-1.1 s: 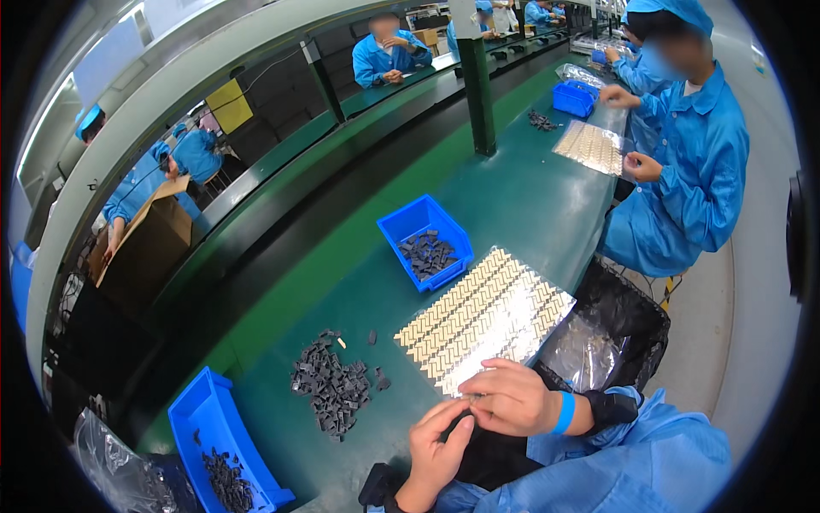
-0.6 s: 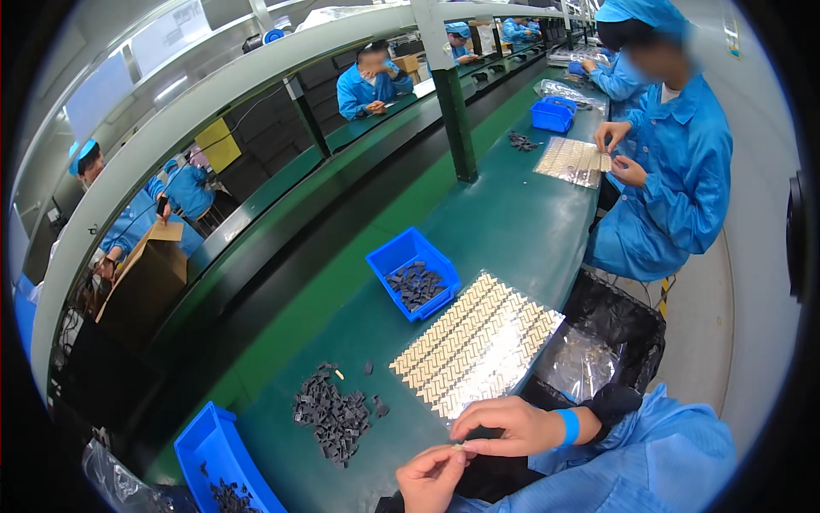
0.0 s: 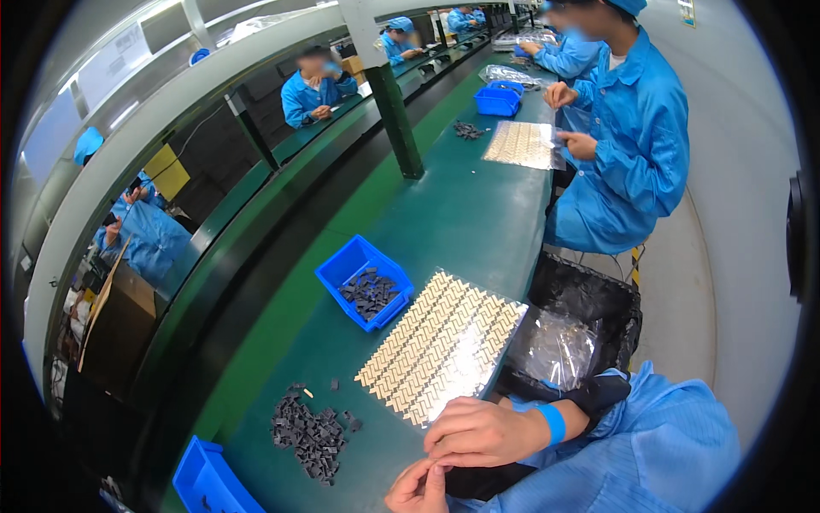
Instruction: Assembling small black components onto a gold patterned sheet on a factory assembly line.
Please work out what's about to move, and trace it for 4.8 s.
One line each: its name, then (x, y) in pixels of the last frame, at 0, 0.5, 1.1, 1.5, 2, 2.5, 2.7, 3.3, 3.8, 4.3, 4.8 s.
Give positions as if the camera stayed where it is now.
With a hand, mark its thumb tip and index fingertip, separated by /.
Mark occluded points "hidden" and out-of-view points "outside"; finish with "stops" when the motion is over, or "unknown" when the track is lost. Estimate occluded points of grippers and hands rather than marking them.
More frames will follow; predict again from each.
small black plastic component: (445, 447) (457, 448) (445, 450) (438, 452) (426, 463) (434, 456) (435, 455) (450, 465) (450, 470) hidden hidden
small gold adhesive backing strip: hidden (459, 448) hidden hidden hidden (433, 453) (444, 448) hidden hidden hidden hidden
left hand: (434, 469)/(434, 460) (455, 457)/(460, 451) (448, 454)/(453, 445) (434, 461)/(436, 452) (423, 471)/(424, 465) (430, 467)/(435, 456) (425, 466)/(434, 457) (445, 478)/(453, 471) (452, 491)/(462, 483) (403, 451)/(373, 434) (358, 433)/(349, 425)
right hand: (444, 467)/(438, 457) (510, 372)/(513, 371) (463, 447)/(457, 441) (449, 456)/(450, 453) (443, 472)/(435, 464) (447, 461)/(440, 456) (458, 446)/(459, 443) (473, 438)/(471, 436) (464, 471)/(465, 466) (437, 435)/(435, 429) (520, 512)/outside

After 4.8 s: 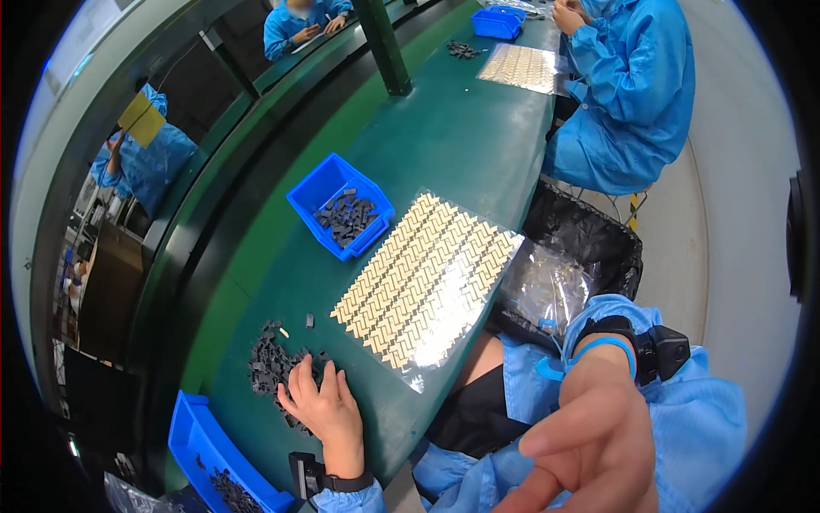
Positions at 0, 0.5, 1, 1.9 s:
small black plastic component: hidden hidden (375, 400) (403, 418)
left hand: (339, 381)/(330, 372) (333, 377)/(325, 367) (381, 411)/(367, 397) (413, 431)/(396, 410)

